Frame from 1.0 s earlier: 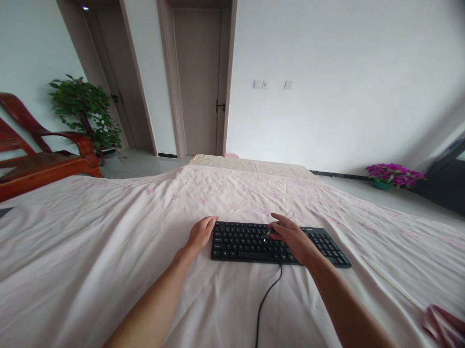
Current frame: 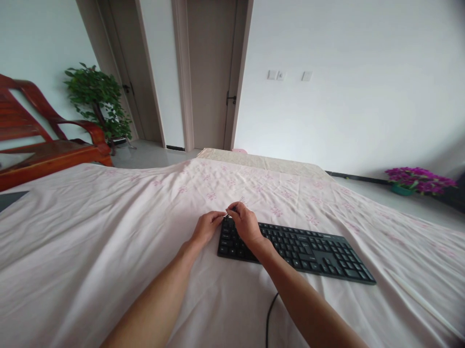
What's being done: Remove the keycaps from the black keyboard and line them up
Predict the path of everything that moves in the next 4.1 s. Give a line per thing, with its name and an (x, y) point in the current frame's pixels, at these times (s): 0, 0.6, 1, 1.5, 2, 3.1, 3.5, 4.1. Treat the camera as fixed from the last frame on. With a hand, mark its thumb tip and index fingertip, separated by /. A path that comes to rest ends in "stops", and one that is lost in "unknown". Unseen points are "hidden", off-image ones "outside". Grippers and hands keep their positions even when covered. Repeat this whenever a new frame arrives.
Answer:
wire keycap puller: (232, 210) (227, 207) (229, 209) (230, 213) (230, 212) (235, 208) (247, 207) (234, 211)
black keycap: hidden hidden hidden hidden hidden (228, 213) (237, 215) (225, 211)
right hand: (230, 210)/(229, 210) (224, 210)/(224, 209) (225, 212)/(225, 212) (227, 214)/(226, 213) (230, 211)/(229, 211) (236, 208)/(235, 203) (250, 204)/(245, 201) (230, 214)/(227, 214)

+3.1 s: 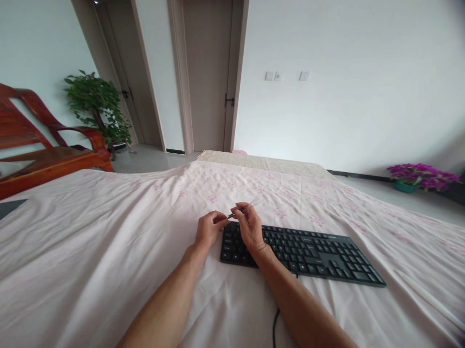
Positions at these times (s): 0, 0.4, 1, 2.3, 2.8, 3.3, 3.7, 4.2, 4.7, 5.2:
wire keycap puller: (237, 212) (248, 211) (236, 215) (297, 209) (353, 239) (303, 210) (248, 217) (241, 218) stops
black keycap: (230, 217) (240, 219) (227, 214) (235, 217) stops
left hand: (229, 221)/(227, 219) (226, 217)/(224, 215) (229, 220)/(225, 212) (224, 217)/(228, 218) (223, 219)/(227, 219) (224, 218)/(228, 217) (224, 210)/(227, 205) (230, 223)/(234, 222) (236, 231)/(238, 228) (236, 229)/(238, 230)
right hand: (238, 211)/(237, 206) (252, 206)/(247, 203) (231, 217)/(229, 218) (287, 204)/(287, 207) (340, 231)/(345, 236) (302, 201)/(295, 213) (244, 217)/(243, 214) (240, 220)/(237, 218) stops

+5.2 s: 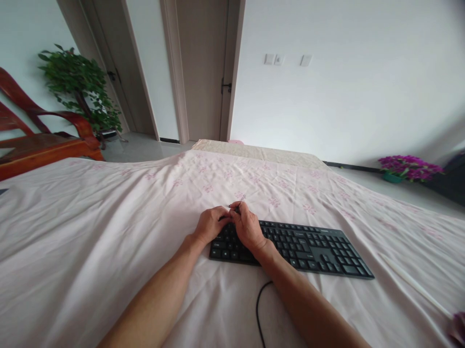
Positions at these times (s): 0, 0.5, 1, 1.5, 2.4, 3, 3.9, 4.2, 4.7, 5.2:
black keycap: hidden (232, 215) (231, 213) (230, 212) (235, 207) (232, 204) (233, 207) (235, 207) (232, 207) hidden
left hand: (231, 218)/(233, 219) (231, 219)/(233, 215) (230, 219)/(233, 217) (230, 214)/(230, 211) (219, 203)/(221, 201) stops
right hand: (234, 212)/(231, 208) (237, 210)/(235, 207) (246, 206)/(240, 202) (232, 213)/(232, 212) (239, 208)/(237, 204) (232, 206)/(232, 203) (236, 206)/(233, 203) (238, 208)/(237, 205) (235, 208)/(233, 203) (228, 207)/(230, 204)

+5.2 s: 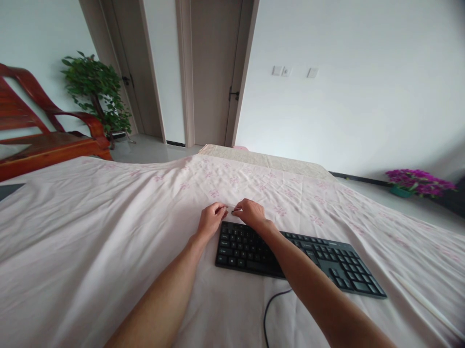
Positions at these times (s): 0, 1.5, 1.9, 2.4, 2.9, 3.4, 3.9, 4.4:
wire keycap puller: (243, 209) (239, 199) (240, 200) (241, 201) (240, 199) (238, 201) (239, 207) (247, 204)
black keycap: (233, 212) (226, 203) (226, 203) (228, 203) (226, 201) (227, 204) (230, 210) (230, 212)
left hand: (226, 209)/(229, 208) (226, 205)/(225, 204) (226, 203)/(225, 202) (226, 203)/(226, 202) (226, 203)/(223, 201) (229, 206)/(225, 203) (220, 209)/(222, 206) (220, 212)/(224, 209)
right hand: (235, 213)/(236, 211) (228, 202)/(227, 202) (229, 203)/(228, 203) (230, 203)/(228, 202) (230, 201)/(229, 201) (231, 203)/(229, 203) (232, 210)/(231, 208) (240, 209)/(239, 208)

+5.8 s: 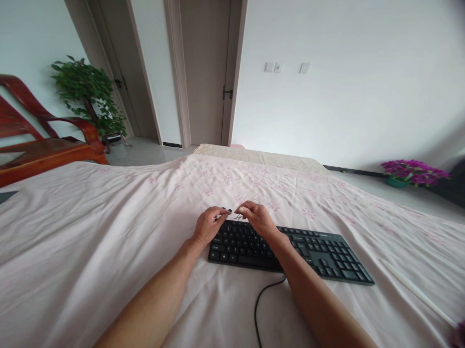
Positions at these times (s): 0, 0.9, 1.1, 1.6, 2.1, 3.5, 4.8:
black keycap: (231, 222) hidden hidden (239, 222) (241, 216) (235, 211) hidden
left hand: (228, 214)/(231, 214) (234, 223)/(237, 222) (235, 222)/(237, 223) (237, 221)/(239, 223) (217, 204)/(223, 208) (214, 201)/(219, 207) (236, 220)/(241, 219)

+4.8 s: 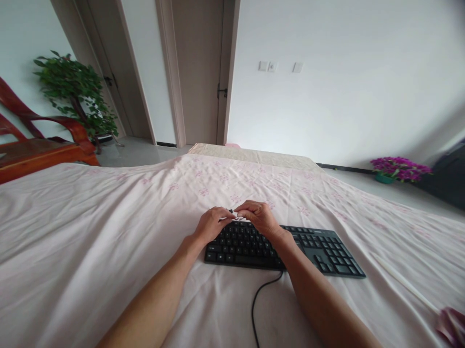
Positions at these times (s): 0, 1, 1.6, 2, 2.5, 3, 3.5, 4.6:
wire keycap puller: (243, 215) (237, 213) (242, 216) (245, 215) (245, 214) (246, 208) (238, 212) (259, 215)
black keycap: hidden hidden hidden (240, 221) (240, 219) (234, 216) (230, 213) (236, 213)
left hand: (232, 219)/(237, 218) (234, 222)/(232, 224) (238, 222)/(238, 224) (236, 224)/(238, 221) (236, 219)/(237, 219) (229, 214)/(227, 208) (231, 216)/(227, 207) (213, 204)/(214, 203)
right hand: (238, 212)/(235, 214) (229, 209)/(229, 221) (239, 210)/(238, 223) (243, 207)/(238, 220) (244, 207)/(235, 219) (243, 204)/(237, 200) (233, 211)/(234, 214) (240, 212)/(240, 213)

